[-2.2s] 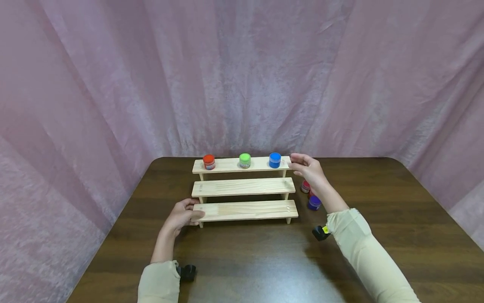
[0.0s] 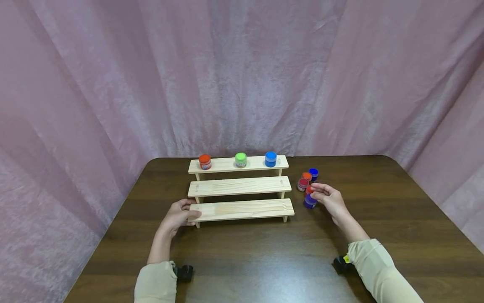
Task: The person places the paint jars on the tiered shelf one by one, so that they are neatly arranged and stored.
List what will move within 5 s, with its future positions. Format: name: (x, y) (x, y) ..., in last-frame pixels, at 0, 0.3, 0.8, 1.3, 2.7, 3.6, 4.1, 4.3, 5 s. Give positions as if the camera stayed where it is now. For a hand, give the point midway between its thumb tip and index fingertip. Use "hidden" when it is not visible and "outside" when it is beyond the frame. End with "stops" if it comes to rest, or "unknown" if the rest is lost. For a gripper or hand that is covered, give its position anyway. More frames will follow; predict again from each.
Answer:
purple paint jar: (310, 201) (310, 201) (310, 201) (310, 202) (310, 201) (309, 197) (307, 192) (306, 188) (295, 180)
right hand: (309, 189) (308, 189) (307, 192) (307, 194) (306, 199) (305, 194) (303, 188) (303, 185) (292, 177)

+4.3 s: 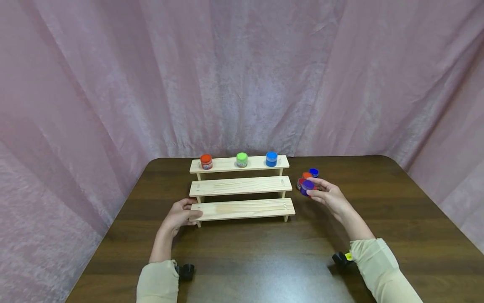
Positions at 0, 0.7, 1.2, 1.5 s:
purple paint jar: (307, 188) (296, 179) (283, 177) (274, 178)
right hand: (304, 184) (292, 177) (281, 175) (272, 174)

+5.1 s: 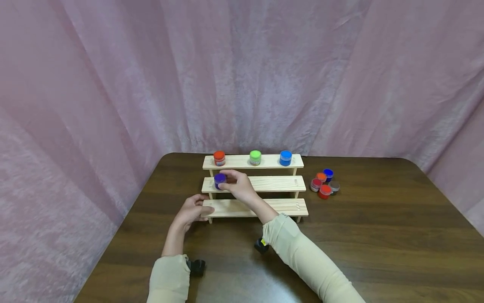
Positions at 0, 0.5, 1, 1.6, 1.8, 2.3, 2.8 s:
right hand: (217, 178) (215, 179) (216, 179) (223, 176) (228, 176) (239, 177) (251, 181)

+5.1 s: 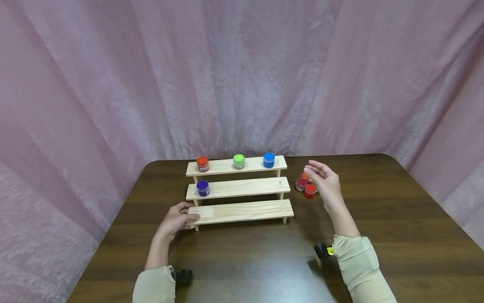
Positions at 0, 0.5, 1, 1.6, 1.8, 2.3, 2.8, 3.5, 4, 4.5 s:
right hand: (303, 165) (307, 165) (319, 166) (322, 170) (322, 172) (320, 177) (317, 180) stops

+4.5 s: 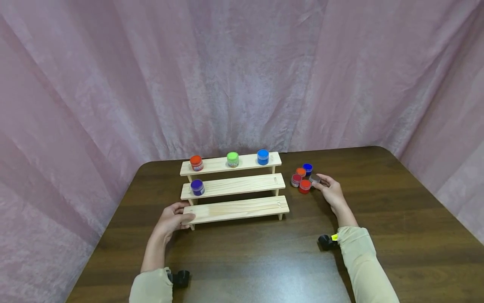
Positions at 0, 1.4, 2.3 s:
brown paint jar: (315, 179) (314, 174) (292, 170)
right hand: (312, 178) (310, 171) (289, 167)

